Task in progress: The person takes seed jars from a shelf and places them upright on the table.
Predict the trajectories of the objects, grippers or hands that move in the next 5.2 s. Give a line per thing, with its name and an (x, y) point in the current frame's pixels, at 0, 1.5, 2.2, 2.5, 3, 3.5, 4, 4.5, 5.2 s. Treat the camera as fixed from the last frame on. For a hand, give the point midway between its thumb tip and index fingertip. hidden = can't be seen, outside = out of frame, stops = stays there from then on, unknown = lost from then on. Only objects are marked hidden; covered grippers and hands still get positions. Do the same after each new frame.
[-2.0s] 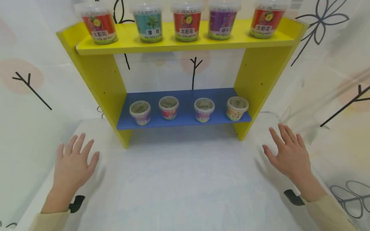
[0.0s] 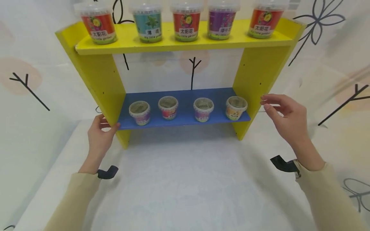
red-label seed jar: (265, 20) (265, 20) (265, 19) (266, 20) (267, 21) (270, 22) (273, 26) (272, 33) (234, 82)
right hand: (271, 101) (284, 6) (275, 4) (276, 5) (278, 7) (281, 8) (285, 11) (285, 22) (242, 76)

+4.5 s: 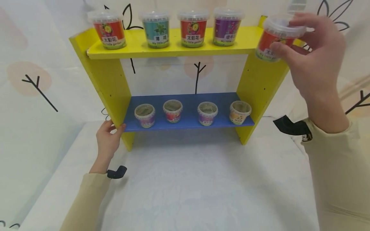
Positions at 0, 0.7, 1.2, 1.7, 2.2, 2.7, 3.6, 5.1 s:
red-label seed jar: (276, 39) (239, 86) (216, 110) (196, 131) (181, 145) (167, 148) (147, 155) (145, 157)
right hand: (289, 29) (246, 81) (223, 113) (203, 137) (187, 151) (172, 154) (150, 159) (156, 152)

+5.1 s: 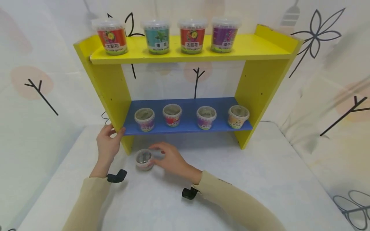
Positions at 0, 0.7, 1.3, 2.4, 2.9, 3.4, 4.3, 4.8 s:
purple-label seed jar: (224, 35) (224, 35) (224, 35) (224, 35) (224, 35) (229, 36) (237, 38) (223, 59)
right hand: (155, 155) (189, 117) (229, 62) (239, 15) (234, 22) (240, 21) (251, 27) (235, 53)

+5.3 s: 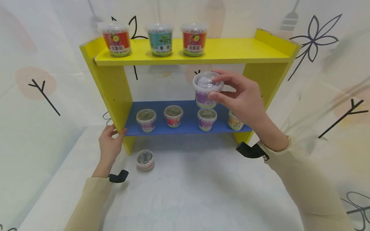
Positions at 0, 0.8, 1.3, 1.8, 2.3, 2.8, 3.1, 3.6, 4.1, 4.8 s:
purple-label seed jar: (208, 89) (190, 128) (185, 142) (179, 151) (174, 156) (172, 157) stops
right hand: (217, 87) (198, 130) (192, 144) (188, 152) (182, 154) (179, 155) (177, 156) (178, 154) (182, 146) (192, 119)

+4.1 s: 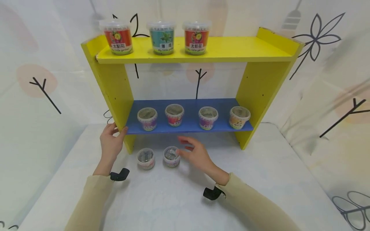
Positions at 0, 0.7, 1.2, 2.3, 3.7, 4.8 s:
red-label seed jar: (197, 39) (197, 39) (197, 39) (197, 39) (204, 39) (211, 56)
right hand: (183, 145) (193, 118) (210, 82) (210, 24) (215, 26) (223, 46)

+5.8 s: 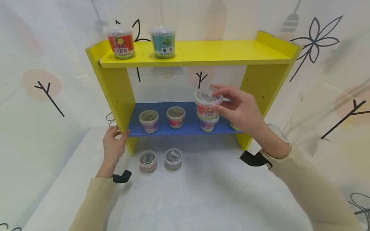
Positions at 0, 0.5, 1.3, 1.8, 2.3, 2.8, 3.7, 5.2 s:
red-label seed jar: (208, 105) (203, 125) (199, 145) (200, 154) (199, 157) stops
right hand: (217, 100) (211, 125) (207, 146) (208, 155) (207, 158) (207, 156) (208, 155) (212, 88)

